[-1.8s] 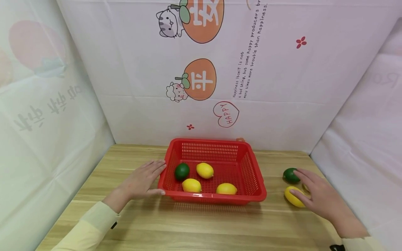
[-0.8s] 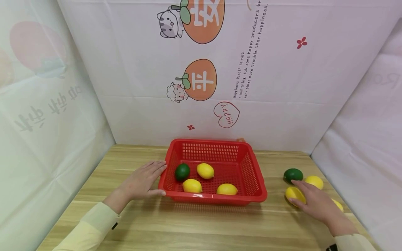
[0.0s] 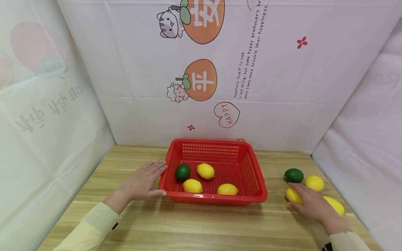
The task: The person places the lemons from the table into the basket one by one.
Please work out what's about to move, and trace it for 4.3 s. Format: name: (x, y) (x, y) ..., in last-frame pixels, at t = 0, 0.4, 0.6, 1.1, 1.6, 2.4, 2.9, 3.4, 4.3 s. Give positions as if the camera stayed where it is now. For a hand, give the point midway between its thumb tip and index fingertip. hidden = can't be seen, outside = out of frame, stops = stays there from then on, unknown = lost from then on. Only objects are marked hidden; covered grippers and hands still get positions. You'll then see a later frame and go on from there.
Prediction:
yellow lemon: (295, 196) (294, 196) (294, 196) (294, 196) (294, 196) (288, 186) (285, 181) (280, 178) (265, 173)
right hand: (291, 194) (291, 195) (291, 195) (291, 195) (291, 195) (286, 185) (285, 181) (281, 177) (262, 172)

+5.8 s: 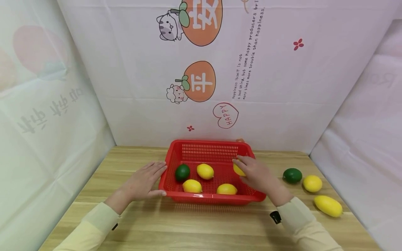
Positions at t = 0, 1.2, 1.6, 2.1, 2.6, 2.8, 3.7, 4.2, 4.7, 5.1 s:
yellow lemon: (241, 169) (237, 174) (234, 177) (224, 175) stops
right hand: (240, 170) (236, 176) (237, 175) (238, 174) (241, 171) (243, 168) (266, 162) (279, 164) (290, 168) (298, 171)

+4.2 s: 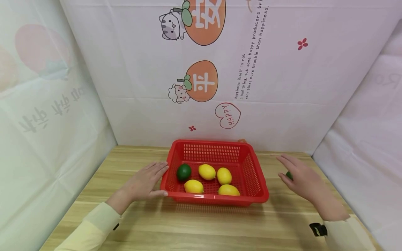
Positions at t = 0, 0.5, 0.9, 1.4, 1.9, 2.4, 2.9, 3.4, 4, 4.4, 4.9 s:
right hand: (282, 165) (293, 169) (301, 172) (315, 177) (324, 183) (328, 187) (330, 192) (328, 196) (325, 198) (324, 201) (324, 202)

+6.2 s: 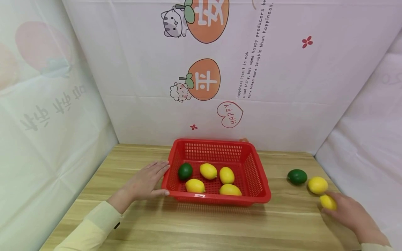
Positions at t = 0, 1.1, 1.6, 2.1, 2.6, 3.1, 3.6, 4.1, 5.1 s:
yellow lemon: (330, 204) (322, 190) (314, 184) (305, 180) (296, 176) (286, 173) (276, 172) (265, 171) (246, 172)
right hand: (328, 201) (321, 189) (309, 181) (302, 177) (293, 172) (284, 170) (275, 168) (262, 170) (245, 172)

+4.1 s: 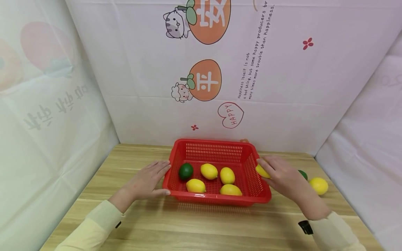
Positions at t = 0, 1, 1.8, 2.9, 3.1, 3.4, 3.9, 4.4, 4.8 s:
yellow lemon: (265, 172) (247, 172) (232, 177) (218, 179) (216, 180) (215, 181) (213, 182) (210, 180) (210, 180)
right hand: (262, 170) (246, 172) (231, 177) (216, 181) (214, 182) (213, 182) (216, 181) (220, 180) (226, 177)

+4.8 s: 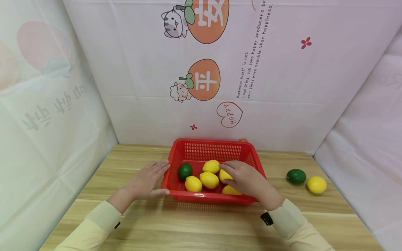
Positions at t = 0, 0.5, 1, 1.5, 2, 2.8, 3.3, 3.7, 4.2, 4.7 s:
right hand: (225, 176) (235, 173) (249, 168) (268, 165) (280, 165) (290, 170) (291, 171) (292, 173) stops

